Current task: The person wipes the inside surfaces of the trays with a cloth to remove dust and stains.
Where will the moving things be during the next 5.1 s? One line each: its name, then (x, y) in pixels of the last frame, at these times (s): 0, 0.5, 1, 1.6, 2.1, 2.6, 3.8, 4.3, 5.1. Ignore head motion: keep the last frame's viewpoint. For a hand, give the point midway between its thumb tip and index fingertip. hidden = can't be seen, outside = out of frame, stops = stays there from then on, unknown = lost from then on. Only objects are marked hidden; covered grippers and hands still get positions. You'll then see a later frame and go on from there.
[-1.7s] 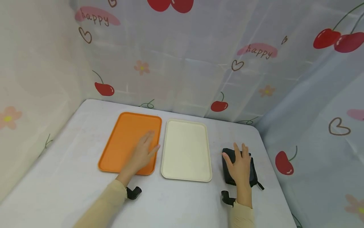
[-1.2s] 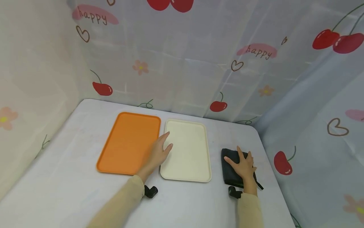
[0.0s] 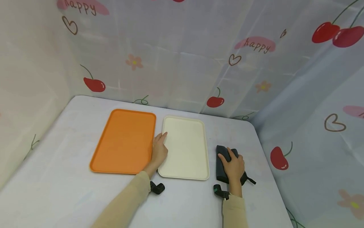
cream rectangular tray: (184, 148) (185, 149) (185, 153) (187, 146) (188, 141) (188, 143) (191, 146) (193, 147) (194, 147)
dark gray folded cloth: (230, 165) (229, 165) (228, 163) (232, 146) (221, 130) (218, 131) (206, 130) (193, 128) (184, 128)
left hand: (166, 138) (165, 137) (166, 139) (165, 134) (162, 130) (165, 131) (168, 134) stops
right hand: (225, 152) (225, 152) (228, 149) (235, 129) (225, 113) (223, 112) (208, 111) (193, 109) (182, 109)

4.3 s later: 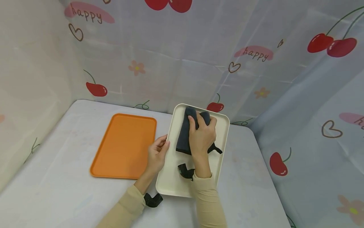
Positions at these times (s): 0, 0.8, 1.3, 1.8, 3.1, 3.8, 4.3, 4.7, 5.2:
cream rectangular tray: (195, 151) (195, 151) (195, 151) (193, 149) (189, 146) stops
dark gray folded cloth: (195, 132) (186, 132) (189, 133) (199, 133) hidden hidden (213, 136) (205, 136) (192, 135)
left hand: (172, 139) (171, 140) (171, 139) (168, 138) stops
right hand: (194, 113) (184, 114) (188, 114) (198, 115) unknown

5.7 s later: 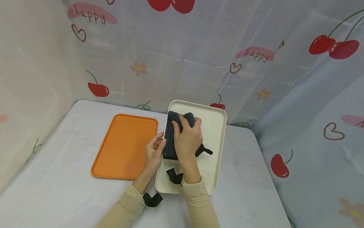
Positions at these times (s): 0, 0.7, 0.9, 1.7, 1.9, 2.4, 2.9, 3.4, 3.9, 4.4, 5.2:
dark gray folded cloth: (181, 136) (182, 136) (184, 137) (203, 138) (209, 139) (215, 141) (214, 141) (209, 141) (197, 140) (184, 140) (179, 142)
right hand: (178, 117) (178, 118) (180, 118) (202, 120) (209, 121) (216, 123) (216, 124) (210, 123) (198, 122) (182, 122) (175, 123)

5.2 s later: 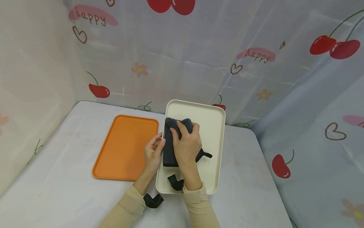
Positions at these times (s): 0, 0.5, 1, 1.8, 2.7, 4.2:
dark gray folded cloth: (180, 142) (185, 142) (196, 141) (211, 144) (207, 146) (177, 149)
right hand: (176, 124) (182, 123) (195, 123) (213, 127) (210, 128) (172, 130)

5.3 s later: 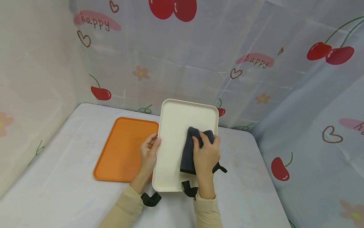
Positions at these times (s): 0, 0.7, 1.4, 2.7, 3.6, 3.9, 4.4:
dark gray folded cloth: (199, 151) (211, 153) (207, 154) (173, 157) (179, 157) (188, 157) (207, 158)
right hand: (198, 134) (212, 136) (209, 136) (169, 138) (174, 139) (185, 138) (207, 141)

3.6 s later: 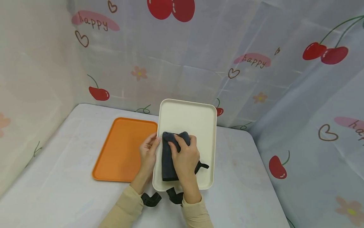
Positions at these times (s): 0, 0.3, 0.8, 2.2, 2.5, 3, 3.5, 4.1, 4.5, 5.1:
dark gray folded cloth: (178, 156) (187, 156) (206, 157) (193, 161) (182, 162) (171, 166) (172, 167) (187, 164) (200, 164) (204, 165)
right hand: (173, 138) (184, 138) (206, 140) (192, 143) (180, 144) (166, 148) (167, 148) (184, 146) (200, 146) (207, 148)

